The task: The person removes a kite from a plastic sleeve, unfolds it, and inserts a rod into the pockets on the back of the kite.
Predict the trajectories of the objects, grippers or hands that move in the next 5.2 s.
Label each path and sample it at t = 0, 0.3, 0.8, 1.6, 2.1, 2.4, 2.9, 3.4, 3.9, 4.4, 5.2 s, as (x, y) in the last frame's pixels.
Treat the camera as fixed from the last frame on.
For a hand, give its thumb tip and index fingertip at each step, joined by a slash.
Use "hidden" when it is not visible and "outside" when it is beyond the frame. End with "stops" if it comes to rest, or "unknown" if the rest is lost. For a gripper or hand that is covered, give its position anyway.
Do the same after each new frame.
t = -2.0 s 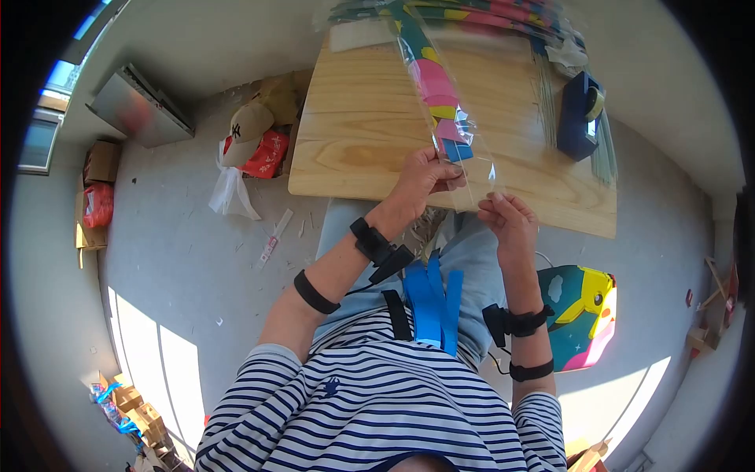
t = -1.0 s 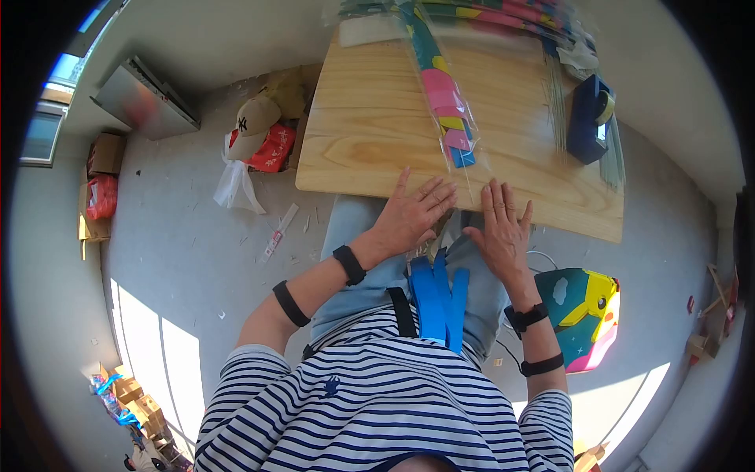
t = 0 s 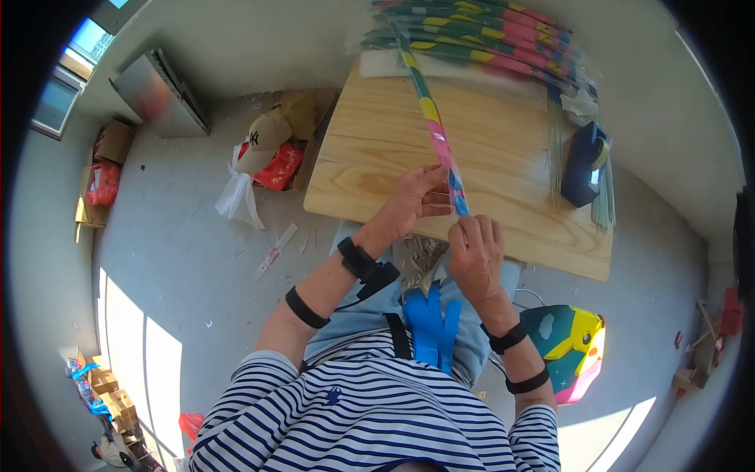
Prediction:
rolled kite in clear plastic sleeve: (433, 122) (399, 118) (381, 124) stops
left hand: (446, 178)/(449, 179) (417, 176)/(415, 159) (403, 193)/(414, 166) (400, 188)/(409, 162) stops
right hand: (459, 238)/(458, 230) (417, 242)/(419, 226) (433, 219)/(429, 208) (400, 215)/(393, 212) (398, 213)/(394, 210) (398, 213)/(395, 209) (400, 214)/(396, 210) (394, 210)/(392, 207) (428, 245)/(424, 242) (413, 210)/(407, 204) (438, 225)/(430, 211)

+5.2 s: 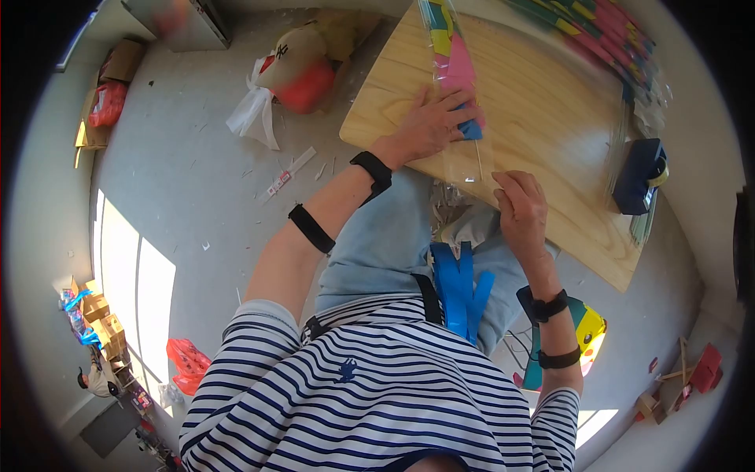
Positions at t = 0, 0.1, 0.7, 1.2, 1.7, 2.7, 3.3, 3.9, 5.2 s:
left hand: (464, 135)/(482, 114) (460, 133)/(479, 112) (436, 197)/(443, 183) (438, 204)/(439, 189) (443, 185)/(441, 182) (440, 177)/(435, 177) (437, 177)/(433, 177) (454, 226)/(479, 186) (454, 225)/(473, 184)
right hand: (501, 194)/(498, 176) (496, 188)/(489, 169) (499, 205)/(491, 183) (499, 195)/(500, 185) (497, 186)/(500, 180) (493, 174)/(498, 173) (492, 173)/(497, 173) (491, 173)/(497, 173) (489, 170)/(491, 158)

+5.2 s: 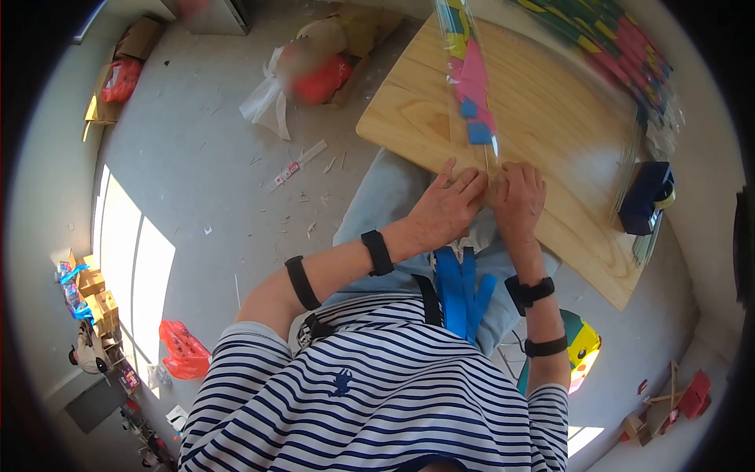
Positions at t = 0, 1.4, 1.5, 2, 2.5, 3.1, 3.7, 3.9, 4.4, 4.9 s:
rolled kite in clear plastic sleeve: (467, 66) (474, 63) (474, 62) (473, 61) (476, 90) (548, 53) (601, 54) (601, 54) hidden hidden
teal and pink Pikachu kite: (580, 342) (580, 342) (580, 342) (580, 342) (580, 342) (580, 342) (580, 342) (580, 342) (565, 356) (570, 358)
left hand: (462, 229)/(485, 190) (486, 217)/(513, 182) (484, 217)/(510, 183) (486, 216)/(506, 185) (504, 225)/(518, 196) (526, 16)/(526, 20) (560, 25)/(556, 27) (548, 71)/(543, 72) (578, 325)/(579, 316) (564, 319)/(567, 308)
right hand: (501, 178)/(504, 166) (508, 208)/(527, 166) (511, 207)/(529, 166) (511, 203)/(524, 170) (538, 196)/(544, 190) (652, 210)/(669, 200) (603, 275)/(611, 273) (585, 325)/(590, 328) (562, 352)/(563, 365) (563, 353)/(563, 366)

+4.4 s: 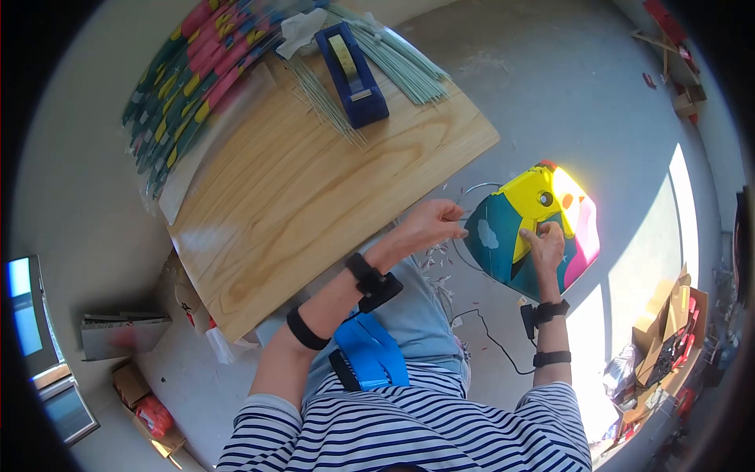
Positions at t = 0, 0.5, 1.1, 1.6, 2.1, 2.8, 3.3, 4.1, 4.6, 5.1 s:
teal and pink Pikachu kite: (533, 227) (538, 224) (539, 228) (548, 233) (572, 246) (352, 106) (268, 243) (266, 271) (261, 270) (243, 263)
left hand: (463, 234)/(464, 218) (476, 222)/(466, 213) (485, 215)/(484, 207) (513, 216)/(510, 209) (565, 248)/(562, 241) (247, 193)/(286, 192) (221, 290)/(226, 289) (220, 283)/(202, 273) (243, 279)/(221, 268) (200, 285)/(169, 278)
right hand: (523, 232)/(542, 234) (525, 232)/(543, 235) (526, 230)/(542, 234) (559, 234)/(557, 240) (606, 272)/(591, 257) (333, 245)/(320, 207) (301, 294)/(285, 278) (331, 222)/(339, 195) (326, 224)/(323, 211) (292, 211)/(286, 209)

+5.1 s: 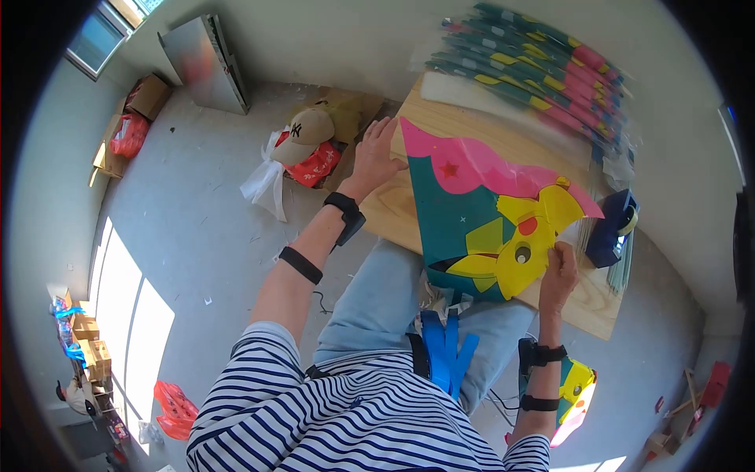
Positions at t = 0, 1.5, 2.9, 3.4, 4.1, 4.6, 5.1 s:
teal and pink Pikachu kite: (486, 218) (493, 202) (531, 181) (547, 239) (555, 215) (466, 256) (459, 261)
left hand: (403, 161)/(395, 120) (474, 131)/(471, 123) (361, 74)/(357, 80) (471, 272)/(474, 262) (474, 265)/(478, 258) (381, 293)/(378, 285) (429, 224)/(407, 240)
right hand: (554, 252)/(556, 248) (479, 157)/(480, 160) (624, 262)/(621, 262) (638, 192)/(631, 187) (678, 222)/(673, 216) (544, 339)/(541, 345) (502, 268)/(523, 243)

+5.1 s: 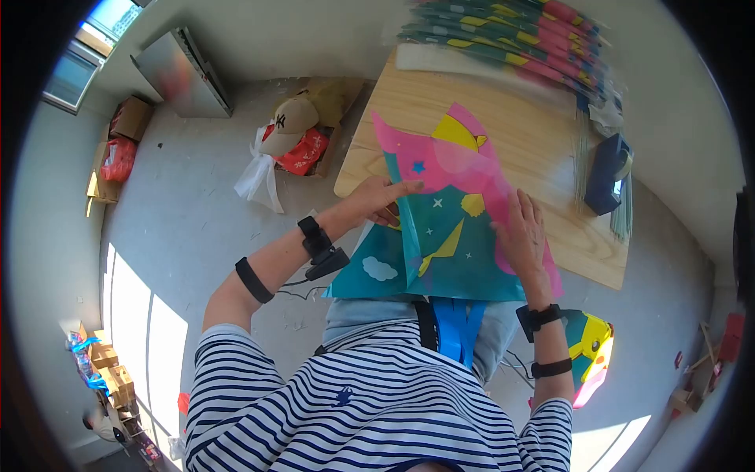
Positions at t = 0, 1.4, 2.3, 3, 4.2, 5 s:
teal and pink Pikachu kite: (454, 218) (434, 156) (440, 161) (446, 192) (480, 145) (471, 145)
left hand: (418, 184)/(400, 205) (323, 91)/(324, 92) (381, 197)/(405, 155) (388, 228)/(392, 190) (418, 183)/(432, 155) (402, 180)/(414, 139)

